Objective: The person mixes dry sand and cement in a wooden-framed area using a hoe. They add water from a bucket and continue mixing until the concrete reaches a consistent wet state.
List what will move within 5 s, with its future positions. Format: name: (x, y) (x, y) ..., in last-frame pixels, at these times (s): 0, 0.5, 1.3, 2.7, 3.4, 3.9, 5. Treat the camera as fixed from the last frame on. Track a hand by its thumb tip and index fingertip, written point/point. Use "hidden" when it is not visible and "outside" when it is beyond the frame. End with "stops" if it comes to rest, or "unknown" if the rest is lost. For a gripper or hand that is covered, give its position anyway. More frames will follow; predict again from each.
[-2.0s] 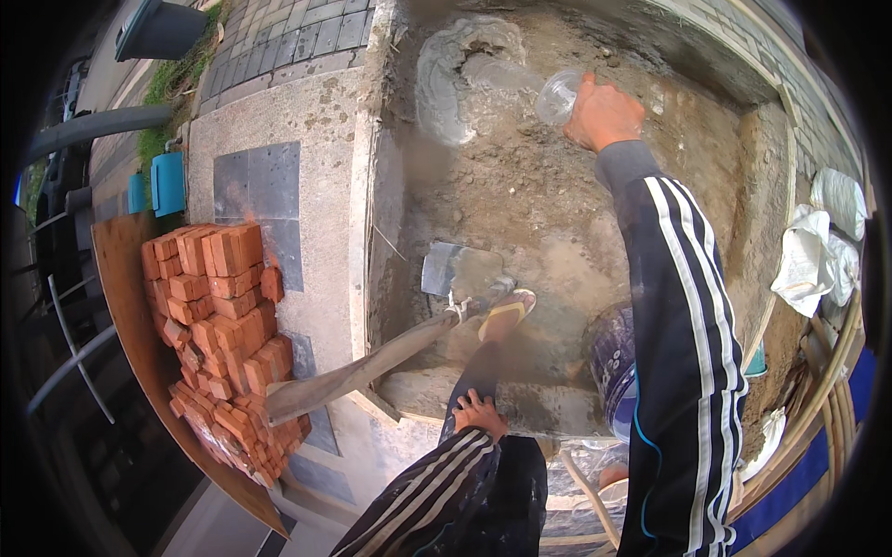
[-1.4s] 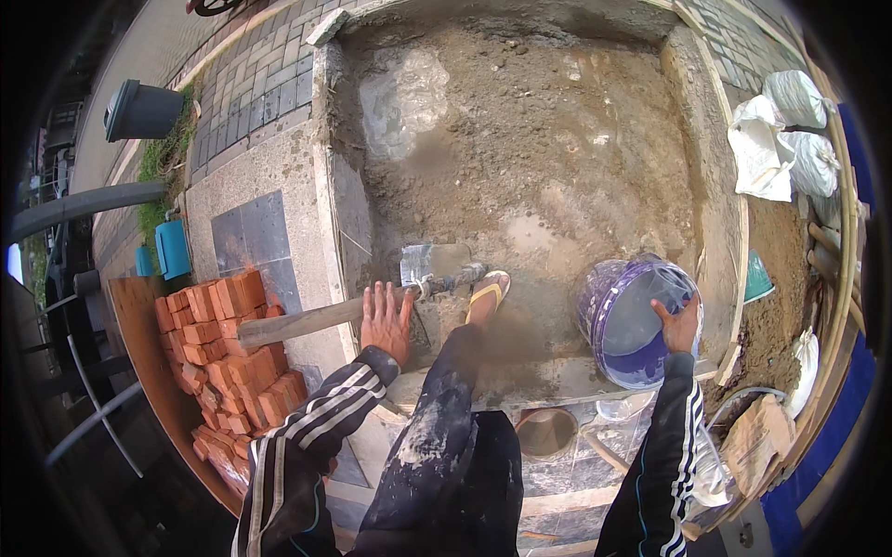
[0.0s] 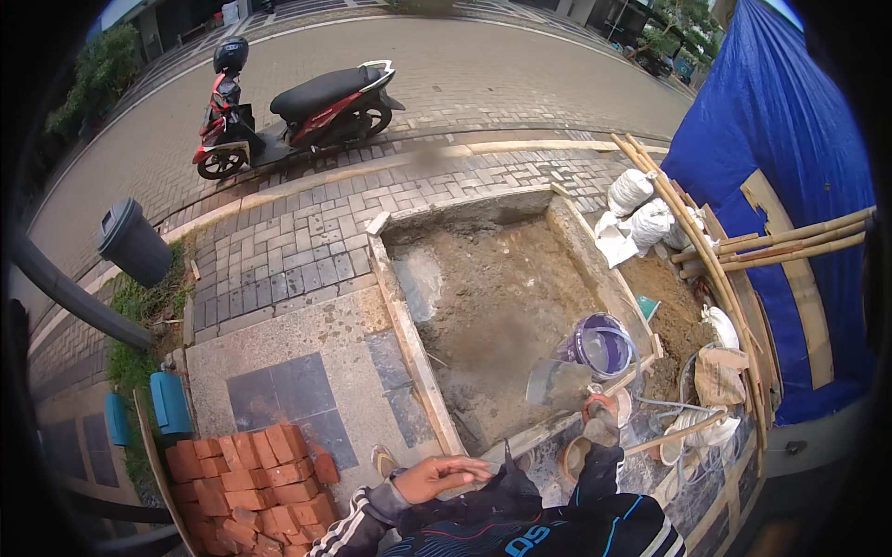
wooden-handled hoe: (592, 400) (563, 444) (414, 216) (398, 210) (397, 264) (402, 288) (415, 238)
left hand: (451, 485)/(463, 468) (283, 428)/(280, 427) (343, 200)/(350, 217) (426, 191)/(423, 191) (428, 262)/(423, 262) (427, 280)/(422, 279) (438, 235)/(432, 236)
right hand: (598, 393)/(599, 396) (578, 437)/(568, 434) (387, 186)/(390, 187) (342, 263)/(347, 270) (328, 262)/(329, 269) (331, 270)/(333, 278) (352, 248)/(355, 255)

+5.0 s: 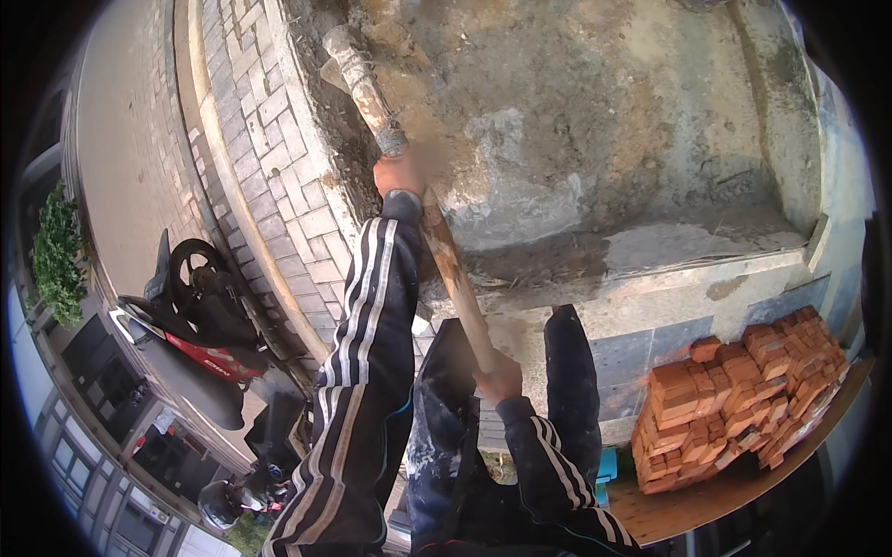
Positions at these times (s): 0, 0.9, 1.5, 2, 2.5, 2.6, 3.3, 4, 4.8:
wooden-handled hoe: (418, 198) (449, 218) (487, 205) (523, 156) (464, 196) (438, 150) (444, 195) (566, 286) (391, 94)
left hand: (425, 158)/(424, 169) (456, 184)/(453, 194) (499, 158)/(491, 164) (544, 120)/(534, 130) (483, 148)/(477, 158) (462, 90)/(456, 101) (451, 155)/(453, 163) (579, 239)/(578, 243) (418, 75)/(417, 80)
right hand: (481, 373)/(488, 358) (460, 390)/(470, 380) (463, 377)/(474, 365) (473, 353)/(486, 343) (434, 385)/(448, 377) (439, 354)/(454, 346) (419, 429)/(445, 411) (589, 426)/(598, 422) (312, 268)/(338, 271)

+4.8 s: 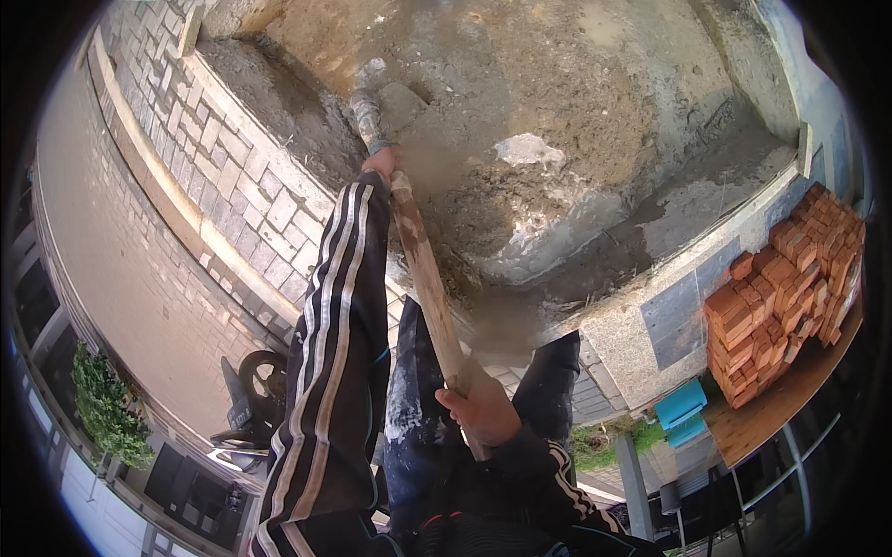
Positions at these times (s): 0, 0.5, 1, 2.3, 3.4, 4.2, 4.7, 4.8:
wooden-handled hoe: (401, 195) (580, 292) (467, 158) (516, 83) (395, 104) (488, 325) (537, 61) (561, 75)
left hand: (399, 150)/(400, 154) (565, 242)/(563, 248) (440, 101)/(438, 106) (477, 31)/(473, 34) (381, 54)/(376, 60) (474, 273)/(474, 279) outside/(505, 2) (536, 12)/(536, 15)
right hand: (443, 395)/(456, 380) (663, 436)/(671, 418) (552, 359)/(556, 334) (580, 276)/(589, 258) (451, 292)/(461, 270) (578, 458)/(586, 443) (558, 264)/(562, 245) (586, 267)/(584, 246)

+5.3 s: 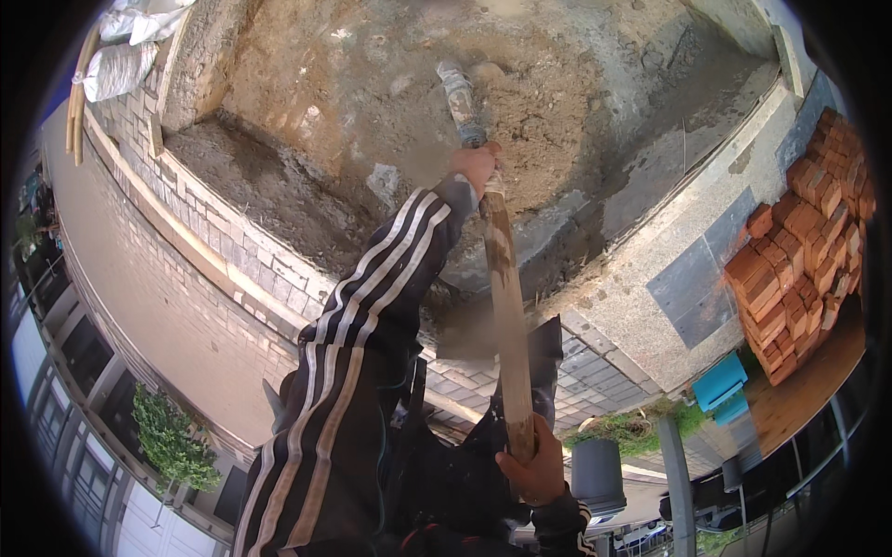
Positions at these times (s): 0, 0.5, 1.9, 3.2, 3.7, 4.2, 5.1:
wooden-handled hoe: (493, 202) (501, 358) (440, 367) (569, 175) (624, 117) (583, 292) (415, 239)
left hand: (491, 148)/(495, 152) (492, 335)/(488, 335) (412, 318)/(416, 320) (573, 113)/(568, 122) (573, 43)/(574, 45) (595, 235)/(589, 235) (398, 157)/(401, 160)
right hand: (503, 453)/(520, 416) (591, 448)/(596, 443) (540, 491)/(550, 473) (591, 386)/(602, 371) (644, 327)/(648, 313) (578, 465)/(590, 450) (443, 423)/(454, 397)

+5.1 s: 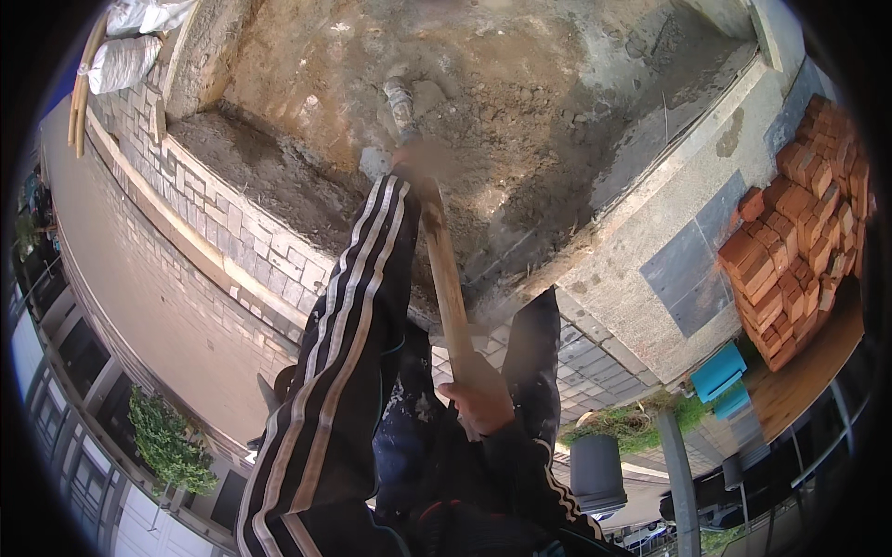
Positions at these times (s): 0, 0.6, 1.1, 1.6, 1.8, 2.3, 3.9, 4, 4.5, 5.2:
wooden-handled hoe: (431, 209) (511, 341) (421, 249) (506, 345) (540, 327) (384, 276) (475, 323) (476, 325) (515, 192) (434, 158)
left hand: (419, 139)/(421, 143) (490, 309)/(494, 313) (403, 176)/(404, 180) (491, 290)/(496, 290) (507, 310)/(510, 308) (345, 239)/(352, 242) (464, 270)/(470, 283) (466, 277)/(471, 290) (517, 138)/(502, 141) (424, 99)/(426, 106)
right hand: (445, 385)/(457, 361) (618, 411)/(621, 403) (528, 414)/(532, 391) (598, 488)/(607, 473) (642, 385)/(645, 376) (545, 394)/(549, 375) (526, 475)/(535, 458) (527, 483)/(535, 466) (502, 390)/(510, 390) (482, 356)/(488, 339)

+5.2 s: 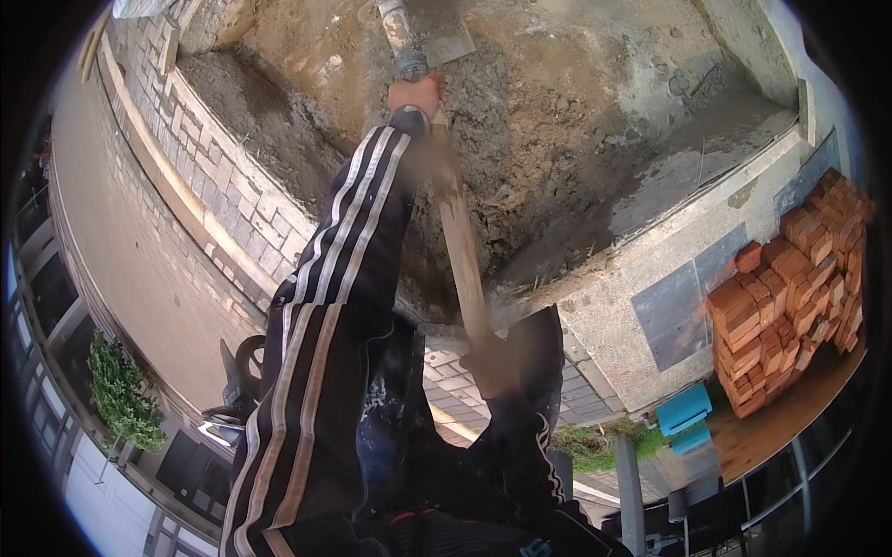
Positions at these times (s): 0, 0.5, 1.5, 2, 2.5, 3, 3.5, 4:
wooden-handled hoe: (440, 146) (460, 331) (439, 261) (405, 265) (446, 117) (412, 281) (337, 210) (480, 340)
left hand: (439, 82)/(438, 90) (455, 276)/(462, 285) (438, 206)/(443, 213) (404, 224)/(407, 230) (446, 37)/(447, 44) (399, 226)/(404, 237) (340, 167)/(340, 171) (463, 284)/(470, 289)
right hand: (465, 366)/(472, 348) (502, 539)/(518, 515) (494, 465)/(508, 442) (458, 460)/(469, 438) (478, 369)/(485, 348) (498, 474)/(504, 458) (413, 403)/(429, 373) (558, 523)/(571, 504)

